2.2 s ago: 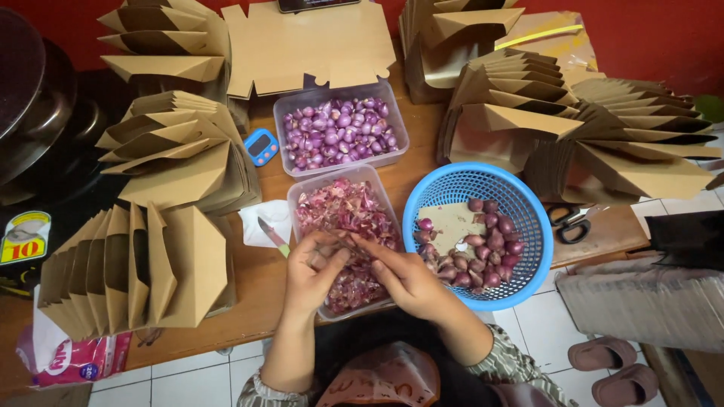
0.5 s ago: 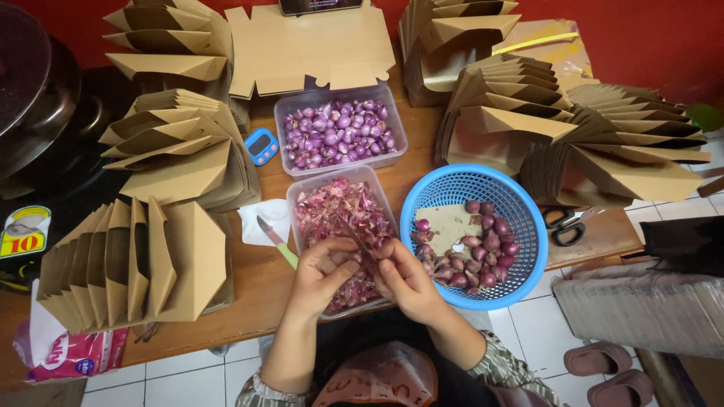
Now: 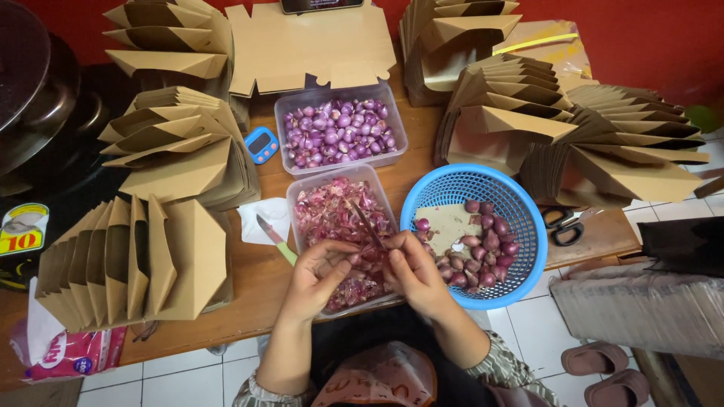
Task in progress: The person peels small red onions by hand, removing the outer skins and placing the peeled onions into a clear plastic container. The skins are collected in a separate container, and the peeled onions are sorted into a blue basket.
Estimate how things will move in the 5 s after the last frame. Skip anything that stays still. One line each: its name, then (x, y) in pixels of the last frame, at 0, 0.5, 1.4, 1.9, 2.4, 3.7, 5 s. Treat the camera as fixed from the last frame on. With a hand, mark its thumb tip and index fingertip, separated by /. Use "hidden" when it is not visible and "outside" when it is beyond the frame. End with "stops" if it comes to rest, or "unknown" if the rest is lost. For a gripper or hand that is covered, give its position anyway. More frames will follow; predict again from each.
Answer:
small red onion: (354, 258) (338, 249) (344, 245) (349, 244) (346, 245) (340, 256) (346, 257)
small dark-bladed paring knife: (374, 234) (382, 235) (355, 247) (362, 243) (363, 245) (353, 252) (367, 241)
left hand: (351, 264)/(355, 248) (341, 258)/(340, 241) (348, 254)/(337, 240) (352, 252)/(340, 235) (346, 252)/(341, 235) (338, 261)/(327, 246) (347, 266)/(344, 241)
right hand: (396, 253)/(381, 250) (398, 245)/(383, 236) (373, 265)/(352, 242) (378, 264)/(356, 241) (383, 260)/(360, 246) (373, 267)/(354, 248) (386, 252)/(364, 237)

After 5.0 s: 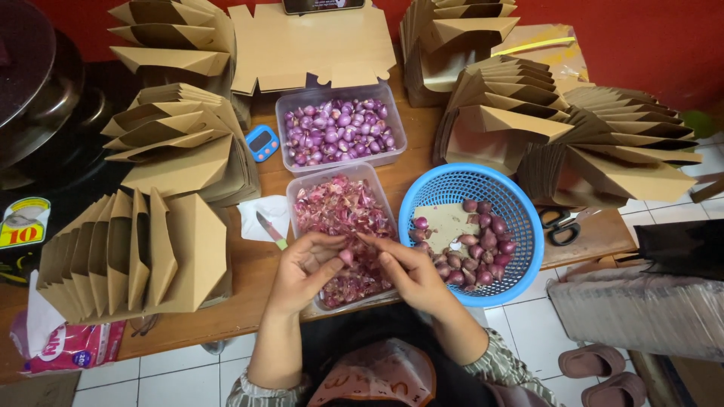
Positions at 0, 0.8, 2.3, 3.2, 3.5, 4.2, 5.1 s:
small red onion: (345, 257) (342, 246) (341, 232) (342, 238) (347, 239) (353, 234) (345, 231)
small dark-bladed paring knife: (366, 241) (380, 231) (384, 221) (352, 243) (357, 240) (362, 230) (358, 229)
left hand: (347, 266)/(344, 241) (339, 250)/(334, 233) (341, 239)/(331, 223) (344, 244)/(332, 233) (350, 246)/(338, 231) (351, 244)/(347, 228) (344, 242)/(336, 218)
right hand: (385, 253)/(363, 237) (394, 245)/(377, 225) (400, 235)/(383, 219) (375, 258)/(352, 237) (379, 259)/(355, 239) (383, 246)/(362, 224) (379, 250)/(358, 228)

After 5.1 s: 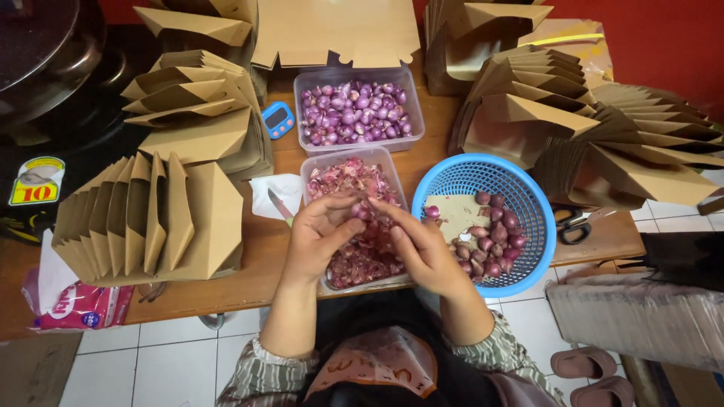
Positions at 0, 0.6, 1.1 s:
small dark-bladed paring knife: (376, 210) (368, 223) (384, 214)

